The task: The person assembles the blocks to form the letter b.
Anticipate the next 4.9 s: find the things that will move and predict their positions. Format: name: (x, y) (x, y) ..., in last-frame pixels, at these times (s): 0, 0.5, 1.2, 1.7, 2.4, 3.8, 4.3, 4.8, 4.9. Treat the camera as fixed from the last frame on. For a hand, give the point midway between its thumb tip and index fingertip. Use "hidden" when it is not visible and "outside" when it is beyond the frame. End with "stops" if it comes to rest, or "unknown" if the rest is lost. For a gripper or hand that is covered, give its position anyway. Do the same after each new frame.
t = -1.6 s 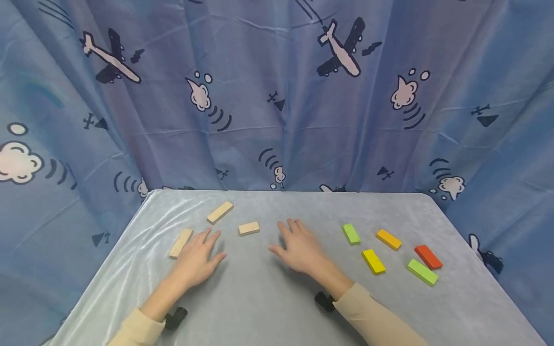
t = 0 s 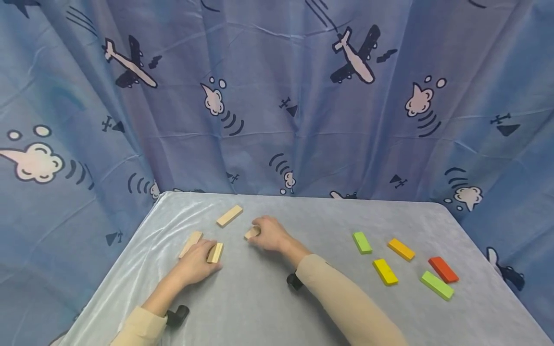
plain wooden block: (252, 234) (252, 234) (262, 246) (280, 257) (286, 269) stops
pale wooden block: (215, 253) (216, 253) (216, 253) (216, 252) (216, 253) (249, 261) (266, 272) (275, 284) (277, 288)
left hand: (228, 252) (229, 252) (230, 252) (230, 252) (229, 253) (261, 263) (279, 274) (288, 288) (289, 291)
right hand: (260, 231) (261, 233) (269, 246) (286, 257) (294, 270) stops

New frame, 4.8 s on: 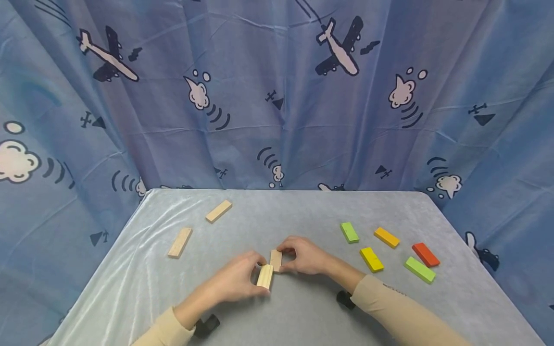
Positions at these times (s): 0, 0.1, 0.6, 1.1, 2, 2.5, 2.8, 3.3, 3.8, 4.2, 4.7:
left hand: (278, 279) (279, 282) (281, 289) (278, 289) (279, 288) (280, 288) (279, 288) (273, 275) (249, 246) (222, 232) (195, 226)

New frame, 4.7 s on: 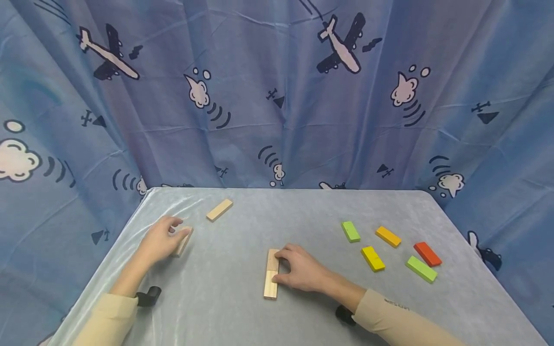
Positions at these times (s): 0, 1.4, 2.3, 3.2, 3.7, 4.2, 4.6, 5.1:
plain wooden block: (183, 242) (187, 236) (226, 228) (259, 224) (272, 230) (274, 234) stops
left hand: (196, 225) (200, 236) (239, 228) (272, 225) (284, 228) (288, 232) stops
right hand: (283, 268) (283, 271) (283, 271) (283, 273) (283, 274) (283, 273) (280, 277) (280, 281)

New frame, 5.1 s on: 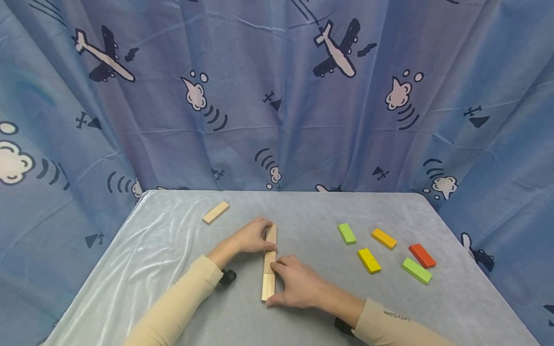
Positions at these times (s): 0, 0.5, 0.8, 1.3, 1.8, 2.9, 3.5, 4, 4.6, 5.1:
plain wooden block: (216, 212) (216, 212) (216, 212) (218, 211) (220, 209) (227, 210) (245, 208) (264, 206) (272, 211) (272, 212)
left hand: (284, 234) (282, 235) (273, 230) (246, 211) (228, 208) (240, 210) (257, 209) (275, 206) (284, 210) (283, 210)

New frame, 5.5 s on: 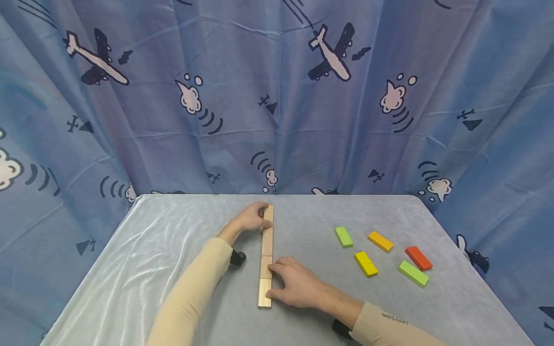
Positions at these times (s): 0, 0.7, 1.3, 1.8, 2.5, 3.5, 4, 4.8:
lime green block: (344, 236) (344, 236) (344, 236) (344, 236) (343, 235) (338, 235) (322, 235) (292, 238)
left hand: (280, 213) (277, 219) (276, 240) (275, 254) (276, 268) stops
right hand: (276, 281) (288, 274) (315, 263) (330, 251) (346, 237) (349, 236) (334, 235) (302, 237)

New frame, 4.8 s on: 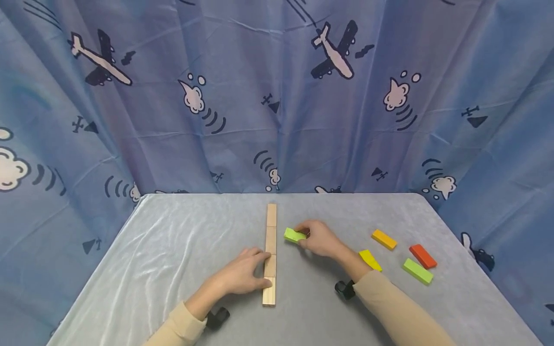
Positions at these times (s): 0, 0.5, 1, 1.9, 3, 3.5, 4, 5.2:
yellow block: (370, 260) (370, 260) (370, 260) hidden (368, 261) (364, 260) (347, 255) (311, 247)
right hand: (306, 236) (299, 241) (298, 242) (340, 256) (373, 260) (368, 260) (353, 256) (316, 246)

